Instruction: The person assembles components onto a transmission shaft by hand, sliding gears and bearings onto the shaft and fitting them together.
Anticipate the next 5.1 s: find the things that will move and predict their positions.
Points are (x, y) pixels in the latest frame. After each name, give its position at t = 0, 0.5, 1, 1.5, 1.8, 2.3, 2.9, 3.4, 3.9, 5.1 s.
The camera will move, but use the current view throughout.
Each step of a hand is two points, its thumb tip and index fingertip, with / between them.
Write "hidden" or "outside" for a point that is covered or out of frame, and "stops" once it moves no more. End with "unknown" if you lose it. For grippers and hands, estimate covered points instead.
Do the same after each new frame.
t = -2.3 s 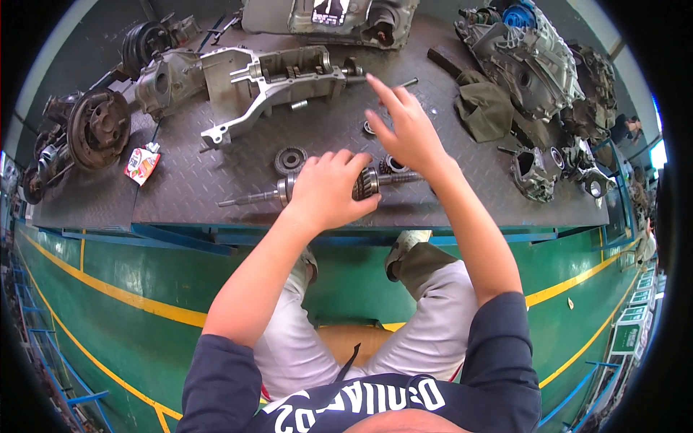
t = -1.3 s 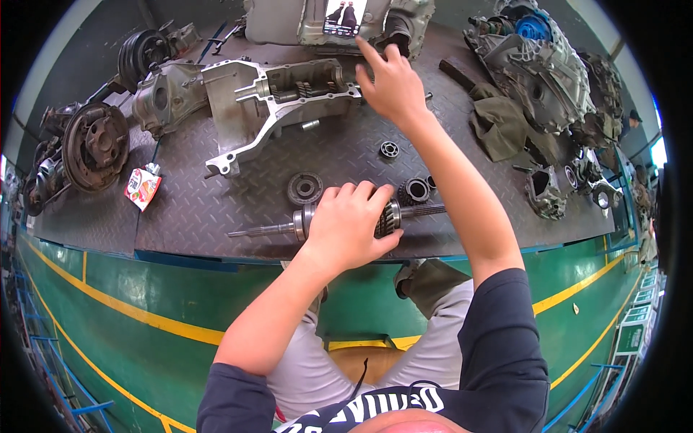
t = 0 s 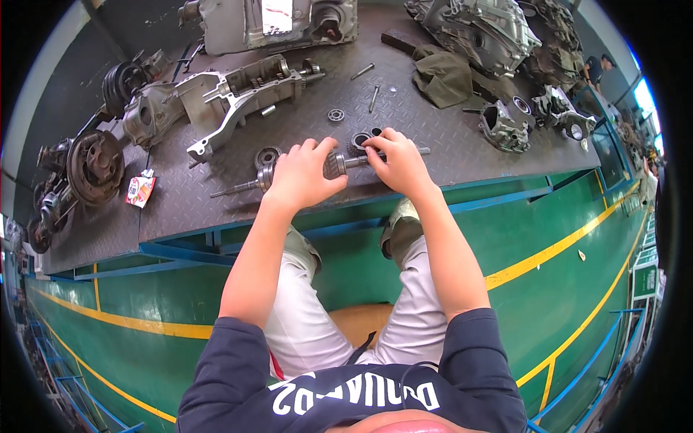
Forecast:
steel transmission shaft with gears: (325, 168) (329, 166) (335, 164) (331, 165) (328, 165) (323, 160) (312, 164) (311, 163) (341, 162) (357, 166)
left hand: (341, 179)/(332, 147) (343, 179)/(335, 147) (348, 176)/(339, 145) (346, 177)/(338, 146) (345, 179)/(338, 146) (341, 177)/(332, 141) (277, 189)/(266, 140) (266, 192)/(262, 156) (299, 190)/(296, 153) (363, 189)/(370, 143)
right hand: (370, 152)/(368, 146) (366, 150)/(365, 145) (369, 152)/(364, 143) (364, 153)/(356, 147) (360, 157)/(352, 149) (359, 157)/(360, 150) (332, 185)/(331, 141) (326, 181)/(328, 140) (359, 179)/(359, 139) (388, 175)/(378, 131)

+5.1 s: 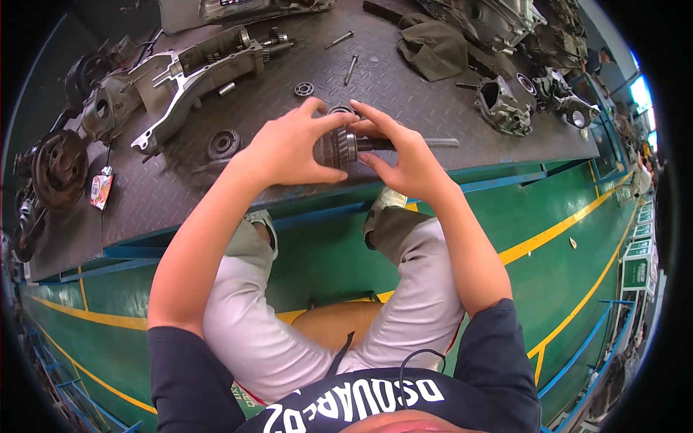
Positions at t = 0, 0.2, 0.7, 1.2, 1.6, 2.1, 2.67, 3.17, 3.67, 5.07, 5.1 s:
steel transmission shaft with gears: (329, 148) (339, 147) (337, 153) (337, 154) (339, 151) (329, 143) (317, 143) (311, 142) (315, 141) stops
left hand: (337, 176)/(346, 120) (361, 168)/(357, 130) (359, 163)/(355, 129) (361, 164)/(360, 136) (360, 161)/(360, 133) (346, 162)/(346, 100) (291, 157)/(292, 106) (257, 167)/(255, 134) (293, 156)/(287, 109) (330, 158)/(327, 117) (330, 158)/(327, 117)
right hand: (368, 159)/(354, 104) (373, 154)/(356, 110) (377, 161)/(365, 133) (383, 157)/(380, 139) (382, 154)/(379, 141) (380, 148)/(376, 138) (371, 144)/(368, 131) (361, 154)/(359, 123) (359, 151)/(360, 122) (381, 146)/(358, 130) (380, 146)/(357, 129)

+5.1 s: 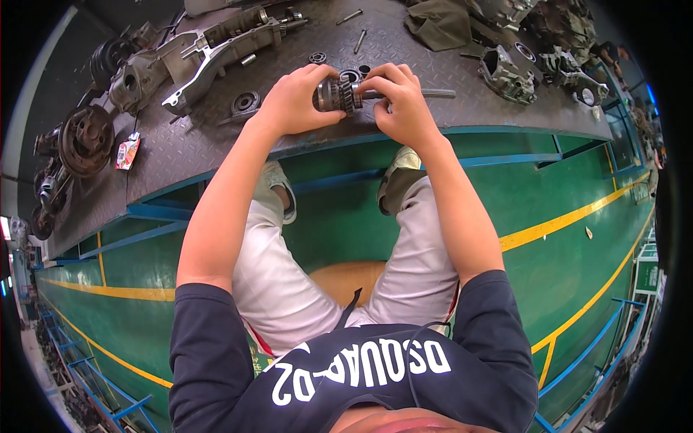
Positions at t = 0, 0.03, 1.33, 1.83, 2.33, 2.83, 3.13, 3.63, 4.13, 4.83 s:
left hand: (338, 113)/(335, 78) (338, 113)/(334, 78) (338, 114)/(333, 79) (338, 114)/(334, 78) (338, 113)/(334, 76) (328, 118)/(325, 75) (330, 116)/(325, 74) (331, 116)/(324, 73) (341, 117)/(337, 64) (339, 110)/(333, 68)
right hand: (384, 102)/(361, 87) (383, 102)/(361, 87) (373, 102)/(356, 79) (374, 103)/(359, 84) (358, 114)/(347, 80) (356, 114)/(346, 74) (354, 111)/(344, 73) (352, 114)/(345, 75) (353, 111)/(345, 72) (353, 108)/(354, 79)

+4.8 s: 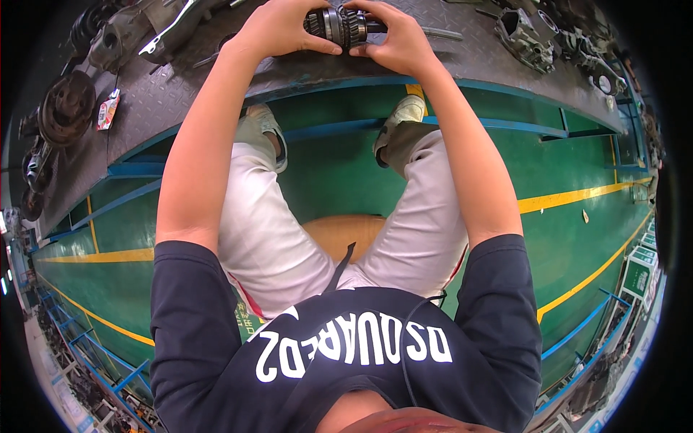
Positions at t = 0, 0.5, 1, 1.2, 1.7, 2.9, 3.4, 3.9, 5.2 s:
left hand: (340, 49)/(336, 6) (332, 51)/(328, 5) (327, 45)/outside (261, 47)/(258, 8) (241, 46)/(243, 39) (243, 62)/(243, 55) (246, 63)/(247, 55) (242, 63)/(241, 48) (269, 58)/(263, 27)
right hand: (357, 48)/(360, 19) (356, 49)/(350, 7) (357, 48)/(351, 6) (359, 42)/(357, 2) (395, 31)/(393, 26) (397, 33)/(394, 28) (397, 33)/(396, 27) (396, 27)/(394, 24) (394, 30)/(391, 23)

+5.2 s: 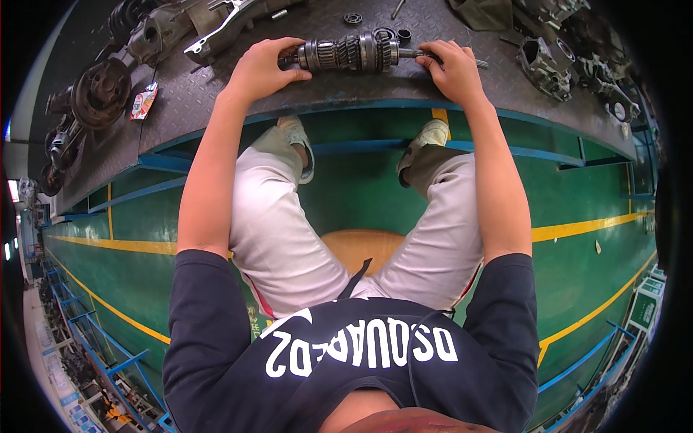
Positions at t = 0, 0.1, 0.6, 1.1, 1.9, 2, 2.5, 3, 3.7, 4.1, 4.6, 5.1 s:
steel transmission shaft with gears: (362, 52) (360, 52) (361, 52) (378, 54) (375, 57) (372, 56) (373, 60) (365, 58) (364, 58) (357, 59) (354, 58) (362, 60)
left hand: (306, 73)/(302, 43) (305, 75)/(300, 45) (309, 75)/(305, 45) (322, 83)/(322, 44) (331, 85)/(330, 49) (330, 85)/(328, 50) (330, 85)/(332, 51) (324, 83)/(327, 47) stops
right hand: (422, 56)/(420, 49) (420, 56)/(418, 50) (421, 57)/(420, 49) (434, 61)/(433, 50) (412, 63)/(415, 49) (410, 55)/(414, 44) (408, 58)/(412, 50) (372, 77)/(375, 40) (413, 59)/(419, 42) (404, 70)/(395, 50) (399, 73)/(392, 47) (415, 68)/(408, 54)

